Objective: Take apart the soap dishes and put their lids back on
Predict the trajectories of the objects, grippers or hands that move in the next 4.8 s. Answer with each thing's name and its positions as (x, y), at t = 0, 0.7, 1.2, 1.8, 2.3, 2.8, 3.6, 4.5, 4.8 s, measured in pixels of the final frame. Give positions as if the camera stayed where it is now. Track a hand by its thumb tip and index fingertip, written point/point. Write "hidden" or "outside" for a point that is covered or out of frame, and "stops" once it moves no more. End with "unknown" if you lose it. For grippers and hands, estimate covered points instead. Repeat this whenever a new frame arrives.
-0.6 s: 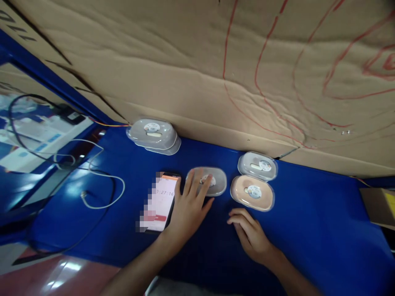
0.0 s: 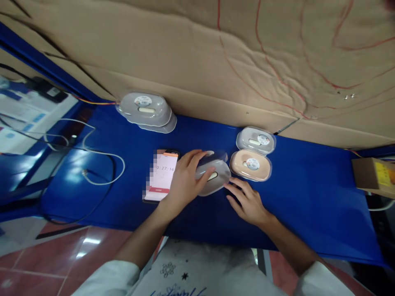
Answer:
grey slotted soap dish: (214, 178) (220, 197) (218, 201) (216, 201) (211, 207) (206, 181) (209, 155) stops
clear lid with sticker: (212, 160) (212, 154) (212, 154) (212, 154) (212, 154) (212, 154) (216, 136) (247, 201) (250, 192)
cream soap dish tray: hidden hidden hidden hidden (191, 220) (199, 216) (208, 204) (208, 193) (208, 193)
left hand: (213, 168)/(208, 154) (218, 219)/(208, 181) (215, 226)/(203, 182) (215, 224)/(199, 180) (204, 231)/(195, 187) (186, 233)/(197, 217) (214, 211)/(215, 196) (200, 221)/(195, 223) (210, 213)/(212, 203)
right hand: (230, 196)/(223, 185) (227, 213)/(224, 210) (222, 221)/(216, 212) (227, 215)/(224, 209) (216, 229)/(209, 197) (215, 193)/(202, 184) (217, 149)/(217, 127) (250, 217)/(248, 202) (256, 208)/(253, 193)

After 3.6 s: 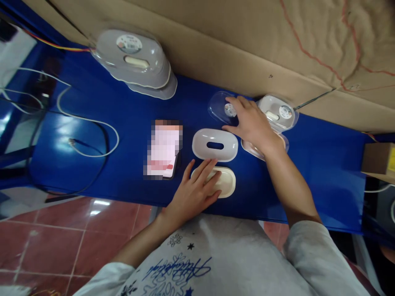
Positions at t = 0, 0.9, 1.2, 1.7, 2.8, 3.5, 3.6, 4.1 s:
grey slotted soap dish: (215, 145) (215, 145) (215, 145) (215, 145) (224, 135) (216, 169) (216, 170) (215, 176)
clear lid with sticker: (225, 108) (253, 180) (257, 172) (262, 171) stops
cream soap dish tray: (215, 182) (219, 172) (219, 172) (219, 172) (219, 172) hidden hidden hidden
left hand: (219, 189)/(221, 174) (210, 200)/(202, 200) (216, 190)/(218, 181) (178, 196)/(185, 211) (208, 153)/(222, 144) (203, 184)/(198, 159) (204, 185)/(197, 160) (204, 188)/(207, 161)
right hand: (225, 124)/(228, 96) (253, 194)/(255, 182) (260, 187)/(261, 173) (219, 188)/(214, 165) (233, 172)/(232, 149) (232, 185)/(215, 181) (233, 186)/(216, 183) (226, 190)/(216, 188)

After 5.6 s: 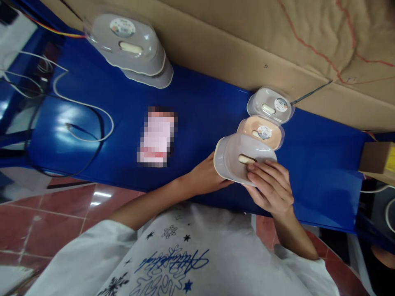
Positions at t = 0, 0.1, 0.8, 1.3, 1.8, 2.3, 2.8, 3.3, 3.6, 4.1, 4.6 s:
grey slotted soap dish: (244, 160) (243, 158) (227, 161) (227, 169) (218, 169) (221, 170) (221, 170) (220, 168) (222, 171) (221, 179) (227, 184)
clear lid with sticker: hidden (229, 179) (204, 165) (206, 151) (215, 156) (221, 170) (221, 168) (221, 167) (223, 162) (222, 168) (228, 172)
left hand: (229, 182)/(238, 171) (221, 184)/(231, 169) (204, 178)/(209, 157) (201, 167)/(199, 143) (205, 175)/(203, 152) (211, 189)/(213, 175) (211, 187)/(213, 171) (208, 182)/(211, 155) (210, 186)/(207, 147) (215, 188)/(211, 156) (219, 192)/(218, 157)
right hand: (244, 181)/(247, 176) (242, 180)/(247, 174) (230, 179)/(226, 172) (232, 188)/(227, 183) (226, 192)/(222, 185) (230, 186)/(230, 166) (230, 185)/(230, 165) (230, 181)/(225, 164) (227, 186)/(233, 151) (229, 191)/(230, 161) (236, 198)/(238, 167)

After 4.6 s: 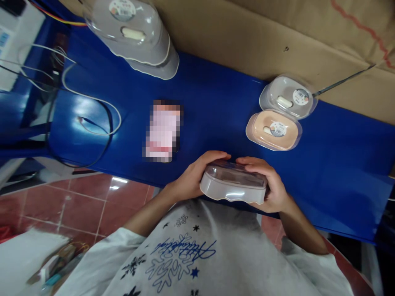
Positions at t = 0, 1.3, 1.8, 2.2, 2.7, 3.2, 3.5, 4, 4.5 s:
grey slotted soap dish: (233, 187) (225, 181) (226, 181) (225, 184) (225, 160) (217, 112) (218, 101) stops
clear lid with sticker: (235, 174) (227, 171) (228, 170) (226, 173) (226, 154) (218, 107) (219, 97) stops
peach slotted soap dish: (274, 131) (274, 131) (274, 131) (274, 131) (274, 131) (271, 131) (244, 171) (222, 188) (225, 179)
clear lid with sticker: (276, 129) (276, 129) (276, 129) (276, 129) (276, 129) (275, 128) (248, 170) (265, 137) (268, 138)
left hand: (224, 192)/(224, 156) (220, 183)/(220, 159) (220, 177)/(213, 151) (218, 179)/(217, 156) (215, 171)/(208, 148) (213, 133)/(222, 115) (234, 180)/(241, 145) (215, 205)/(226, 171) (220, 193)/(220, 155)
right hand: (242, 200)/(246, 169) (233, 203)/(230, 168) (248, 192)/(234, 163) (243, 218)/(232, 165) (237, 171)/(229, 157) (260, 148)/(269, 122) (245, 187)/(249, 160) (248, 165)/(253, 140) (230, 198)/(222, 177)

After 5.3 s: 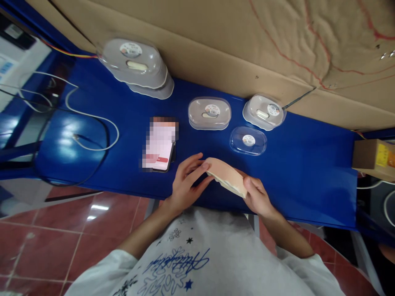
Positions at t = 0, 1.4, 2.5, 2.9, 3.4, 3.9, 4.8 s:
peach slotted soap dish: (226, 174) (235, 157) (249, 137) (274, 122) stops
cream soap dish tray: (226, 184) (217, 178) (246, 165) (250, 150) (246, 144) stops
grey slotted soap dish: (264, 113) (264, 113) (292, 166) (264, 188) (250, 195) (251, 200) (216, 194)
clear lid with sticker: (265, 110) (265, 110) (294, 164) (266, 187) (249, 186) (233, 179) (214, 154)
left hand: (210, 176)/(209, 164) (193, 187)/(205, 184) (242, 179)/(247, 158) (247, 171)/(252, 152) (228, 208)/(235, 186) (221, 193)/(221, 184) (210, 219)/(207, 173)
right hand: (244, 181)/(227, 173) (234, 173)/(227, 161) (283, 174)/(298, 162) (259, 200)/(264, 185) (262, 148)/(261, 134) (262, 186)/(260, 167) (212, 215)/(214, 190)

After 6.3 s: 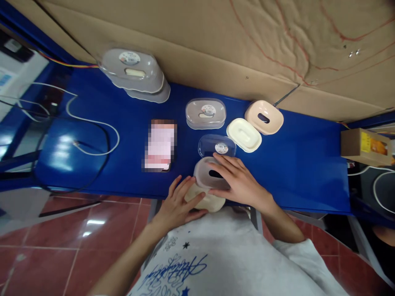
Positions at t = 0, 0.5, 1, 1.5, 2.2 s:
cream soap dish tray: (244, 135) (244, 135) (254, 141) (261, 140) (266, 145)
grey slotted soap dish: (214, 173) (212, 171) (212, 171) (212, 171) (220, 161)
clear lid with sticker: (217, 147) (217, 147) (217, 147) (227, 141) (233, 136)
cream soap dish tray: (206, 197) (206, 195) (207, 196) (209, 195) (212, 182)
left hand: (202, 205)/(206, 192) (206, 204)/(213, 184) (207, 200)/(213, 183) (210, 197)/(216, 182) (214, 198)/(213, 172)
right hand: (211, 191)/(207, 164) (226, 154)/(221, 136) (248, 155)/(245, 142) (241, 147)/(239, 132) (226, 182)/(220, 161)

